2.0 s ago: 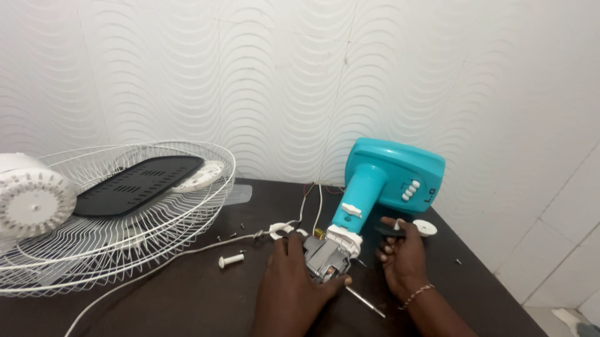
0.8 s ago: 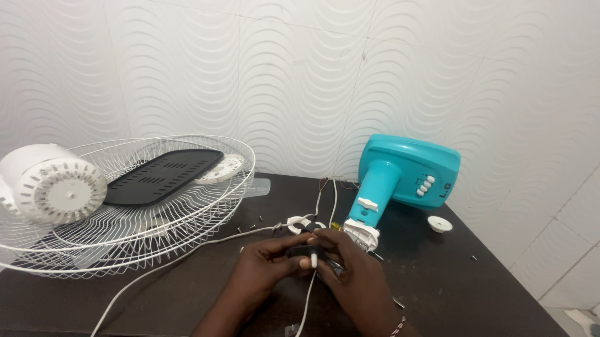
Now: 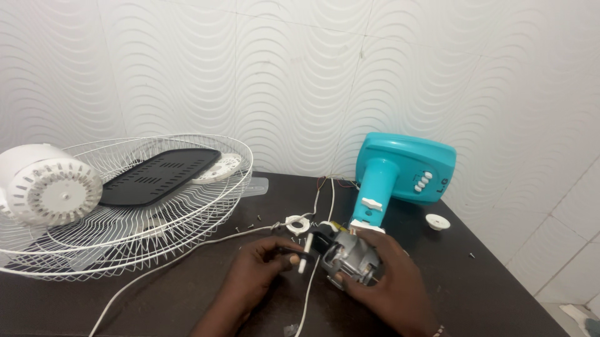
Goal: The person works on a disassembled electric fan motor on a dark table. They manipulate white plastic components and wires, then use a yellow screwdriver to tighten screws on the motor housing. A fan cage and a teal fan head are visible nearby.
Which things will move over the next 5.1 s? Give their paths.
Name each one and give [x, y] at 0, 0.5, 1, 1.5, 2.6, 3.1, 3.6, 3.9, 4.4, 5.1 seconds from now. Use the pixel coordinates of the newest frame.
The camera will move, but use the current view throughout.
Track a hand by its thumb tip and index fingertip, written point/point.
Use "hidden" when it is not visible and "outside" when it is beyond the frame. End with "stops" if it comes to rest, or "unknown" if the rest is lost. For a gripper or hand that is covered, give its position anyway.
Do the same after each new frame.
grey metal fan motor: [352, 259] [379, 266] [387, 266] [388, 267] [389, 268] [384, 266] [364, 263] [360, 261] [367, 270] [368, 271]
black gearbox cover with white shaft: [306, 255] [327, 269] [344, 266] [349, 263] [351, 259] [349, 259] [346, 256] [344, 254] stops
left hand: [296, 260]/[302, 251] [318, 272]/[325, 265] [337, 268]/[342, 260] [343, 266]/[346, 258] [343, 258]/[341, 244] [340, 260]/[337, 251] [337, 258]/[335, 247] [334, 254]/[333, 243] [333, 254]/[334, 241] [335, 253]/[340, 238]
right hand: [338, 275]/[356, 227] [370, 285]/[383, 234] [380, 287]/[392, 234] [382, 285]/[394, 236] [383, 285]/[392, 238] [380, 281]/[387, 238] [336, 282]/[345, 223] [335, 279]/[335, 230] [340, 267]/[345, 230] [346, 268]/[344, 235]

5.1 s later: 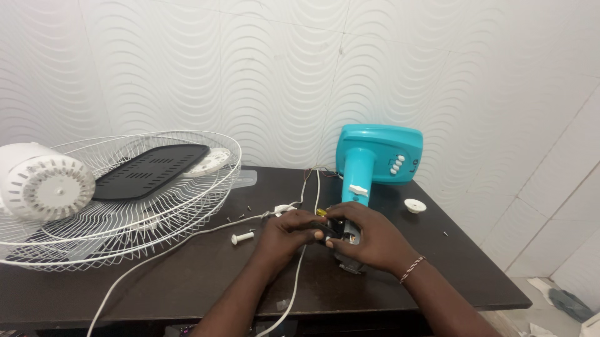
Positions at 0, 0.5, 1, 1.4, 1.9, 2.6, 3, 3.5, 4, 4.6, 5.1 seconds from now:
grey metal fan motor: [350, 247] [355, 247] [359, 247] [361, 247] [362, 248] [360, 246] [359, 247] [360, 249] [366, 244] stops
black gearbox cover with white shaft: [328, 231] [331, 232] [335, 234] [335, 234] [339, 235] [339, 231] stops
left hand: [320, 235]/[324, 220] [318, 233]/[315, 226] [324, 246]/[315, 244] [333, 249]/[315, 252] [334, 247]/[325, 229] [335, 242]/[328, 223] [333, 241]/[330, 215] [333, 239]/[330, 219] stops
right hand: [329, 246]/[328, 217] [343, 239]/[333, 213] [349, 237]/[340, 212] [345, 239]/[340, 211] [349, 242]/[338, 213] [348, 238]/[338, 214] [347, 238]/[339, 211] [359, 224]/[353, 203] [430, 234]/[440, 215] [430, 233]/[428, 225] [415, 236]/[410, 230]

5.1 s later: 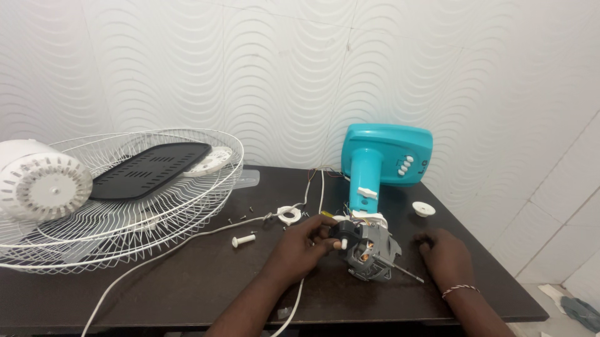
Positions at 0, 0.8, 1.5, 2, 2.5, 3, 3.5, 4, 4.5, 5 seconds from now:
small metal screw: hidden hidden [364, 224] [357, 242] [354, 246] [354, 244] hidden hidden hidden hidden
left hand: [339, 247]/[334, 227] [336, 247]/[333, 229] [337, 249]/[333, 229] [338, 249]/[335, 230] [338, 248]/[333, 228] [337, 248]/[333, 228] [337, 248]/[333, 228] [305, 231]/[302, 224] [267, 236]/[274, 213] [321, 234]/[313, 217]
right hand: [423, 244]/[418, 238] [418, 250]/[419, 242] [362, 230]/[367, 221] [360, 246]/[376, 222] [355, 252]/[382, 221] [353, 250]/[376, 222] [353, 246]/[358, 219] [353, 244]/[357, 223] stops

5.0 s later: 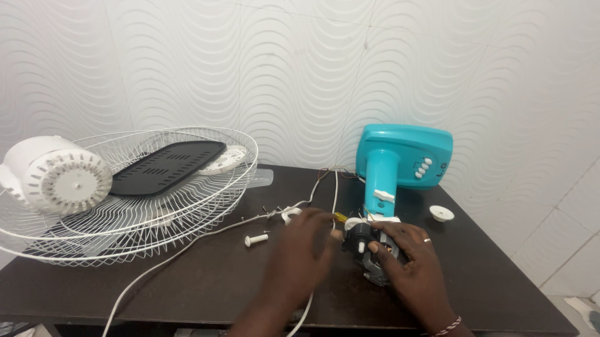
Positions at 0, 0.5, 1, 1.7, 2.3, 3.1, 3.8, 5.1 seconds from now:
left hand: [337, 236]/[329, 219] [368, 254]/[363, 224] [372, 259]/[365, 224] [277, 234]/[271, 212] [266, 239]/[254, 214] [371, 253]/[362, 209] [367, 254]/[363, 224] [362, 256]/[357, 232]
right hand: [370, 247]/[375, 229] [372, 249]/[377, 227] [370, 250]/[378, 228] [369, 251]/[375, 229] [368, 250]/[374, 229] [369, 253]/[376, 229] [375, 256]/[377, 227] [406, 228]/[403, 225]

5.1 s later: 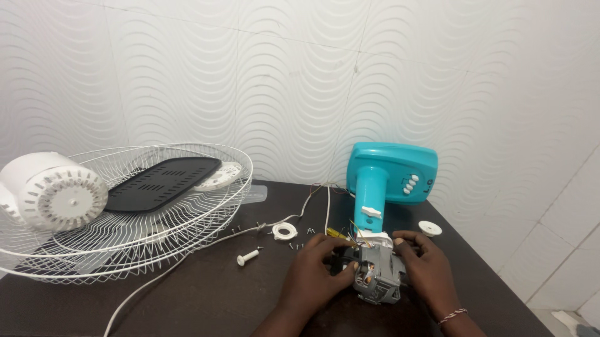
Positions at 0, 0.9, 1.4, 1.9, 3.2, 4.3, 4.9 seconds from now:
yellow screwdriver: [336, 234] [332, 234] [331, 227] [330, 219] [360, 287] [352, 294] [354, 300]
left hand: [355, 268]/[350, 244] [353, 268]/[338, 248] [352, 269]/[335, 252] [352, 269]/[337, 252] [352, 268]/[351, 248] stops
right hand: [397, 241]/[395, 238] [332, 226]/[333, 221] [330, 239]/[335, 236] [327, 223]/[327, 222] [354, 320]/[347, 315] [337, 328]/[333, 321] outside/[335, 332]

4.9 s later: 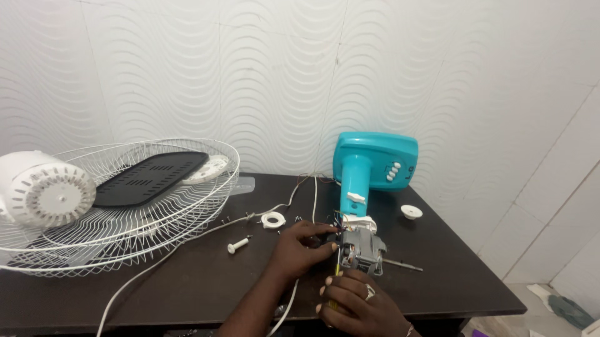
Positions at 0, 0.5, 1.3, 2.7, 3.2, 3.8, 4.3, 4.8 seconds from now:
grey metal fan motor: [362, 250] [361, 248] [358, 250] [354, 248] [354, 248] [358, 247] [348, 253] [334, 256]
black gearbox cover with white shaft: [333, 241] [333, 240] [331, 240] [330, 238] [330, 237] [330, 238] [330, 237] [316, 234]
yellow screwdriver: [337, 275] [336, 276] [332, 275] [379, 252] [378, 248] [355, 278] [361, 246] [334, 233]
left hand: [335, 248]/[336, 230] [336, 248]/[338, 230] [333, 249]/[333, 231] [332, 247]/[329, 231] [332, 245]/[330, 230] [333, 246]/[332, 229] [331, 246]/[326, 228] [317, 241]/[314, 225]
right hand: [326, 314]/[320, 306] [327, 314]/[323, 304] [328, 297]/[326, 287] [348, 273]/[365, 234] [350, 268]/[366, 231] [349, 280]/[351, 258] [353, 253]/[352, 234] [324, 243]/[321, 217]

